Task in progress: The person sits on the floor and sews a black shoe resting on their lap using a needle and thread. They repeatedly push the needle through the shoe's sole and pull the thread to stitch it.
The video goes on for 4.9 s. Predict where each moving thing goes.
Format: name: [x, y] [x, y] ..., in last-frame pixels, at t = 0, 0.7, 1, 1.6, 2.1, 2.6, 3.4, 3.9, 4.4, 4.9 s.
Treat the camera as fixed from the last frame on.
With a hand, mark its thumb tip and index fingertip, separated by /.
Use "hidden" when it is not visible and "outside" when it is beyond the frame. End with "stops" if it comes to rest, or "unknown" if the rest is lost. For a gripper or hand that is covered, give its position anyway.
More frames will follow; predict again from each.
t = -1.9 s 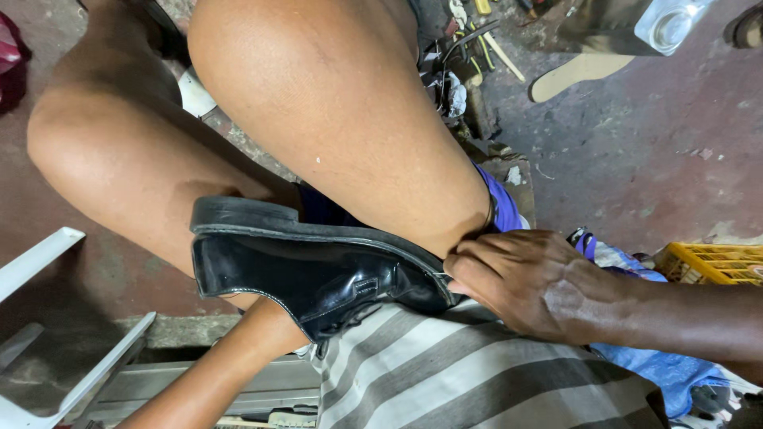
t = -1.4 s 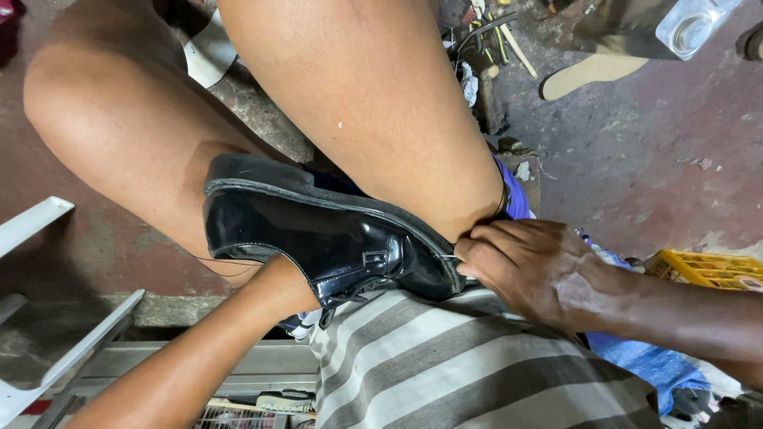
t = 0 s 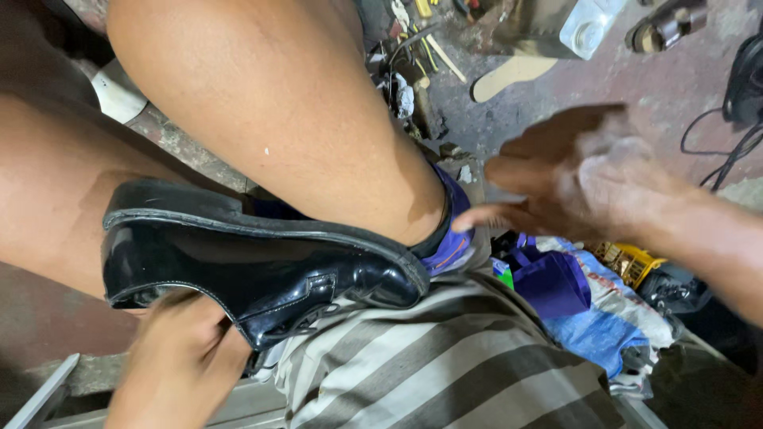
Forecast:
black leather shoe: [250, 262] [248, 253] [226, 270] [249, 266] [238, 268] [252, 262] [267, 259] [276, 257] [276, 262] [271, 254]
wooden-handled stitching awl: [479, 212] [462, 247] [454, 265] [558, 143] [492, 203] [428, 261] [431, 262] [433, 261] [431, 260] [437, 264]
black sewing thread: [162, 308] [178, 310] [168, 329] [458, 200] [425, 206] [419, 203] [149, 331] [120, 329] [120, 317] [128, 286]
left hand: [244, 314]/[253, 291] [398, 258]/[400, 245] [357, 284]/[366, 224] [439, 328]/[401, 193] [429, 306]/[394, 183] [223, 312]/[209, 292] [157, 342]/[110, 312] [147, 344]/[43, 382] [58, 372]/[35, 381] [257, 304]/[235, 314]
right hand: [476, 233]/[532, 190] [448, 298]/[451, 236] [431, 282]/[430, 271] [530, 130]/[533, 121] [456, 276]/[434, 250] [402, 327]/[389, 245] [389, 302]/[386, 243] [397, 300]/[394, 242] stops

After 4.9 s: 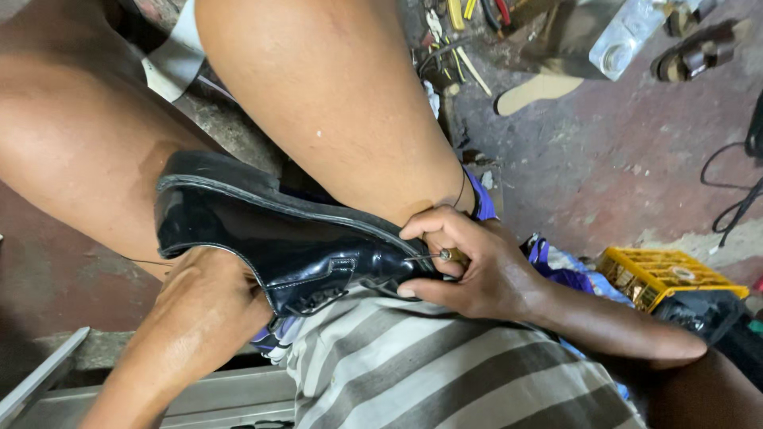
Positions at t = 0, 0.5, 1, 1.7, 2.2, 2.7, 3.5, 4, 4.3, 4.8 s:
black leather shoe: [288, 238] [276, 247] [272, 241] [293, 239] [281, 246] [270, 252] [262, 250] [269, 240] [276, 248] [278, 248]
wooden-handled stitching awl: [451, 255] [461, 274] [474, 234] [392, 249] [413, 217] [415, 253] hidden hidden hidden [411, 256]
black sewing thread: [149, 262] [167, 280] [147, 277] [168, 286] [136, 285] [137, 300] [134, 301] [149, 293] [148, 288] [158, 284]
left hand: [273, 287]/[249, 296] [295, 281]/[291, 250] [271, 306]/[266, 286] [309, 286]/[302, 288] [273, 301]/[268, 299] [327, 357]/[336, 271] [343, 351]/[354, 275] [344, 345]/[352, 279] [335, 342]/[339, 287] [334, 344]/[335, 301]
right hand: [408, 290]/[406, 232] [426, 304]/[408, 227] [446, 250]/[454, 253] [361, 244]/[390, 255] [407, 225]/[410, 235] [471, 267]/[429, 238] [452, 287]/[415, 243] [440, 277]/[408, 244] [449, 263]/[418, 250] [447, 260]/[424, 255]

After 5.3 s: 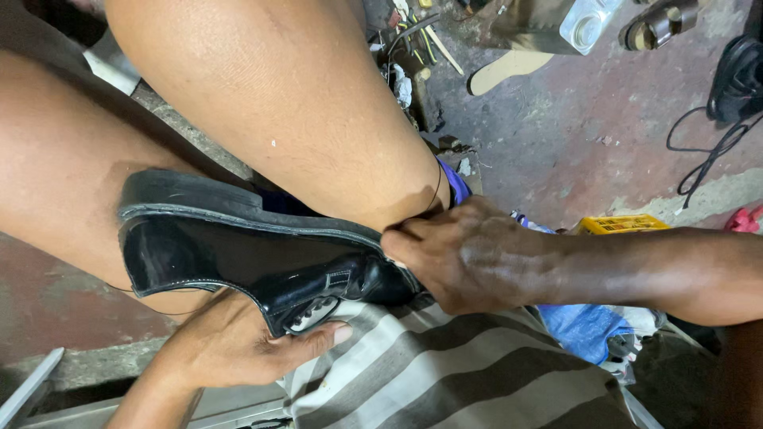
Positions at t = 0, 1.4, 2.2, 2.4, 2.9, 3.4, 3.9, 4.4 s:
black leather shoe: [265, 253] [287, 243] [280, 257] [276, 259] [265, 244] [297, 251] [291, 251] [283, 244]
wooden-handled stitching awl: hidden [443, 260] [458, 248] [458, 242] hidden hidden hidden hidden
black sewing thread: [143, 300] [98, 330] [130, 318] [137, 304] [154, 299] [173, 295] [170, 297] [166, 288]
left hand: [340, 335]/[346, 285] [223, 342]/[216, 327] [164, 359]/[212, 359] [230, 306]/[249, 309] [311, 282]/[300, 249] [317, 292]/[318, 258] [344, 274]/[343, 249] [345, 270]/[343, 248]
right hand: [427, 256]/[416, 248] [370, 348]/[324, 350] [334, 370]/[322, 358] [340, 377]/[328, 363] [389, 335]/[356, 298] [451, 262]/[438, 254] [453, 273]/[427, 262] [442, 273]/[423, 259]

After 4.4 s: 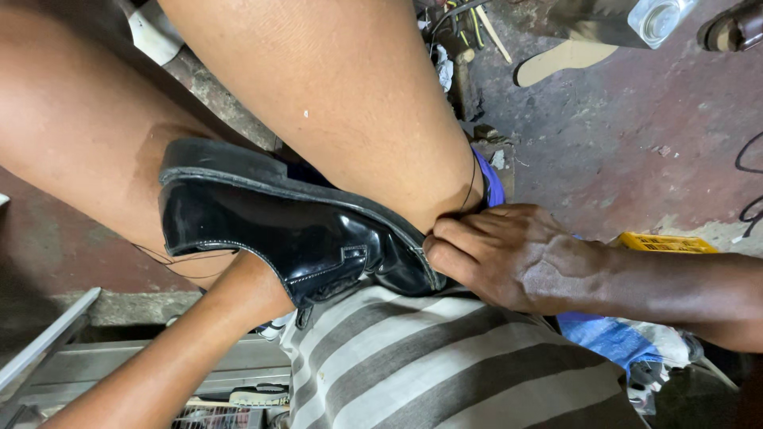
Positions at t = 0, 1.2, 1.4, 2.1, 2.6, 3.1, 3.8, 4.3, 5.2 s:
black leather shoe: [296, 226] [286, 228] [276, 236] [267, 227] [269, 225] [266, 220] [283, 223] [251, 253] [270, 233]
wooden-handled stitching awl: hidden [455, 226] [501, 199] [493, 217] [486, 213] [477, 237] [478, 230] [526, 258] [489, 253]
black sewing thread: [179, 261] [163, 263] [461, 209] [468, 204] [469, 210] [424, 242] [425, 245] [462, 273] [457, 180]
left hand: [356, 258]/[356, 236] [344, 262]/[349, 230] [300, 287]/[304, 251] [429, 249]/[424, 236] [418, 245]/[410, 225] [418, 243]/[411, 232] [420, 259]/[411, 244] [425, 285]/[443, 227] [458, 287]/[425, 163]
right hand: [457, 270]/[438, 254] [449, 253]/[501, 211] [480, 223]/[547, 189] [468, 244]/[532, 214] [466, 240]/[522, 209] [433, 264]/[427, 222] [445, 249]/[443, 217] [490, 282]/[491, 272] [497, 249]/[477, 218]

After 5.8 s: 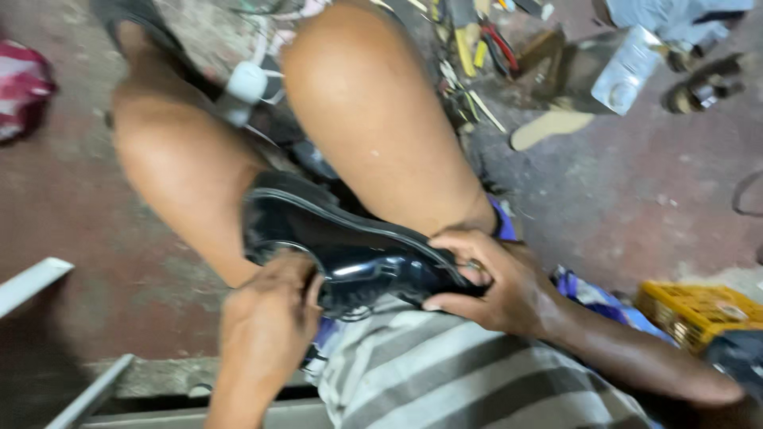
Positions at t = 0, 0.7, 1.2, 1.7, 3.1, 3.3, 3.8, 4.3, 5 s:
black leather shoe: [352, 250] [348, 246] [348, 243] [335, 246] [328, 245] [324, 245] [324, 245] [323, 242] [330, 255]
wooden-handled stitching awl: [472, 265] [478, 252] [478, 261] [481, 272] [463, 206] [497, 181] hidden hidden hidden
black sewing thread: [346, 232] [215, 262] [493, 200] [220, 253] [213, 248] [460, 220] [461, 225] [468, 220] [224, 268]
left hand: [318, 276]/[312, 265] [132, 274]/[108, 292] [328, 275]/[318, 271] [314, 271]/[327, 263] [311, 294]/[302, 296] [330, 282]/[349, 264] [341, 282]/[353, 260] [352, 285]/[377, 260] [336, 296]/[354, 271]
right hand: [439, 310]/[442, 246] [437, 288]/[442, 243] [435, 294]/[439, 243] [466, 305]/[449, 233] [465, 206]/[453, 220] [518, 205]/[497, 185] [478, 284]/[442, 250] [459, 286]/[434, 250] [477, 258]/[445, 254]

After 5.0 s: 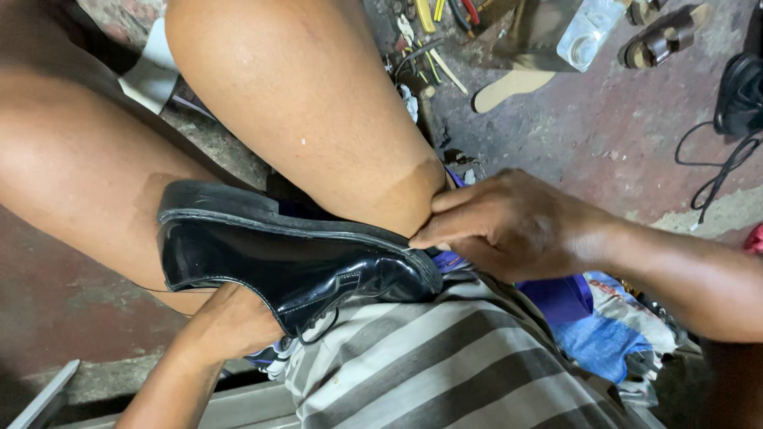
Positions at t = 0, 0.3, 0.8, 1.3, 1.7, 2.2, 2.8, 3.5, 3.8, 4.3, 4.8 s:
black leather shoe: [292, 256] [291, 257] [285, 252] [287, 270] [293, 247] [333, 255] [355, 281] [309, 246] [303, 245] [301, 243] [295, 247]
wooden-handled stitching awl: hidden [409, 248] [401, 257] [394, 271] [452, 270] [485, 273] [433, 301] [416, 252] [409, 249] stops
black sewing thread: [167, 293] [163, 296] [170, 294] [174, 326] [139, 316] [153, 324] [215, 294] [189, 277] stops
left hand: [306, 300]/[321, 269] [325, 287]/[333, 265] [321, 292]/[330, 261] [56, 342]/[66, 344] [249, 327]/[248, 290] [267, 376]/[268, 370] [332, 286]/[323, 284] [349, 265]/[350, 235] [355, 267]/[351, 242] [354, 266]/[359, 246] [357, 269]/[364, 250]
right hand: [454, 245]/[420, 246] [445, 246]/[426, 242] [428, 260]/[418, 248] [395, 285]/[397, 258] [362, 359]/[297, 331] [378, 373]/[324, 350] [430, 312]/[425, 279] [437, 258]/[431, 243] [442, 257]/[430, 245] [437, 257]/[426, 249] [422, 258]/[450, 239]

